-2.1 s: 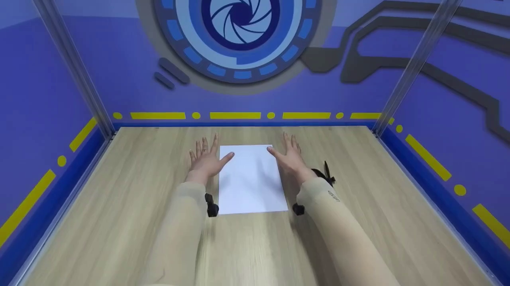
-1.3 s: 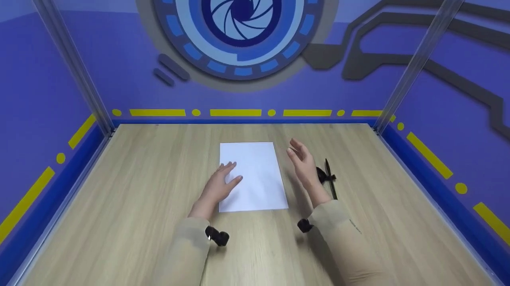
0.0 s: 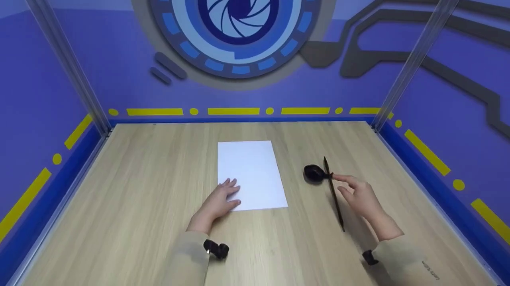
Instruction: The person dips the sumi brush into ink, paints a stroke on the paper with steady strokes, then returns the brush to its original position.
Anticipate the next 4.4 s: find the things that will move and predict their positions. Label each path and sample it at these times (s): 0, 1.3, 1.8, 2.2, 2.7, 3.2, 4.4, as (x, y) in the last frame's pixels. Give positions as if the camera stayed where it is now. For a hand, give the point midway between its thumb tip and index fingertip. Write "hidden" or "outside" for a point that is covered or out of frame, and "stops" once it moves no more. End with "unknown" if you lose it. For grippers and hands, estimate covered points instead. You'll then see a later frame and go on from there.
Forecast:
long black sumi brush: (333, 191) (334, 190) (332, 176) (355, 151) (361, 157) (357, 167) (355, 169)
right hand: (337, 185) (336, 197) (333, 178) (354, 153) (371, 159) (364, 168) (359, 169)

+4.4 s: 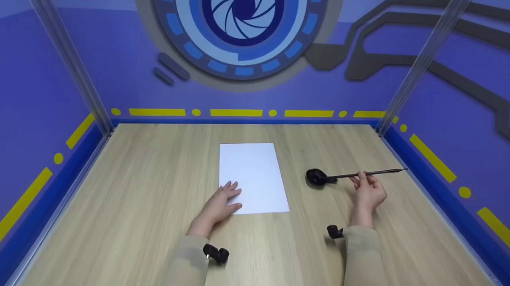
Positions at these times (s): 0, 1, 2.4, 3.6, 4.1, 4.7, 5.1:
long black sumi brush: (359, 175) (365, 169) (359, 171) (356, 166) (356, 167) (357, 165) (358, 164)
right hand: (363, 174) (371, 167) (363, 172) (358, 165) (357, 166) (360, 162) (361, 161)

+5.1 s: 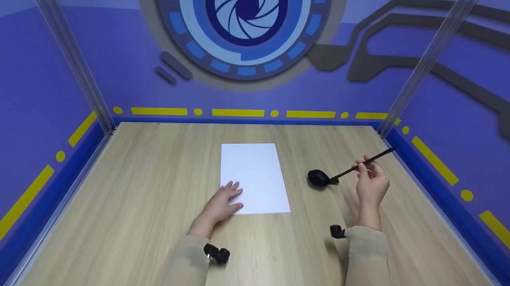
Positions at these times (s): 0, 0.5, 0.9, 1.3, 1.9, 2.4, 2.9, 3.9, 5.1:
long black sumi brush: (360, 165) (361, 164) (371, 159) (369, 156) (332, 152) (304, 147) (281, 146) (261, 152) (259, 153)
right hand: (363, 162) (366, 161) (373, 157) (375, 155) (340, 151) (312, 146) (287, 145) (265, 151) (262, 153)

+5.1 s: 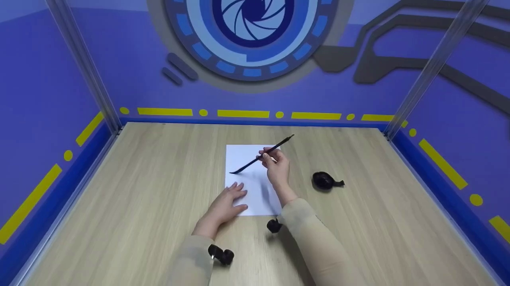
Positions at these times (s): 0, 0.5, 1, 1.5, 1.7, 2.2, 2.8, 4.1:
long black sumi brush: (264, 154) (266, 155) (268, 154) (271, 154) (272, 154) (275, 155) (280, 155) (287, 155)
right hand: (267, 155) (267, 155) (270, 155) (273, 155) (274, 155) (277, 155) (281, 156) (290, 155)

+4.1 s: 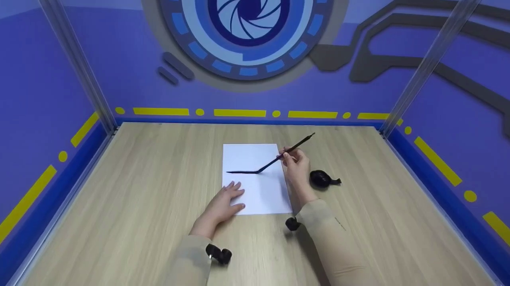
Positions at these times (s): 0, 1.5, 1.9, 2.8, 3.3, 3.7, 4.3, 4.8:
long black sumi brush: (284, 153) (296, 153) (298, 151) (301, 151) (304, 150) (311, 145) (328, 142) (340, 155)
right hand: (287, 154) (298, 153) (299, 152) (303, 152) (305, 151) (312, 144) (328, 143) (337, 157)

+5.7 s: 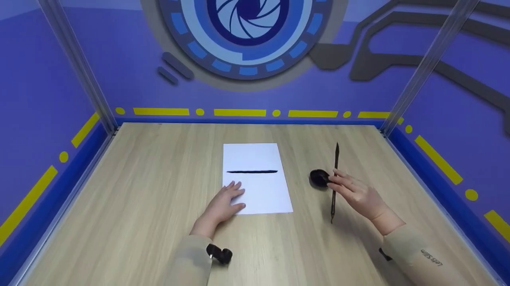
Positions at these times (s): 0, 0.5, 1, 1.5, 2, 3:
long black sumi brush: (335, 182) (340, 196) (339, 200) stops
right hand: (335, 186) (341, 201) (341, 207) (342, 207) (341, 207) (334, 178)

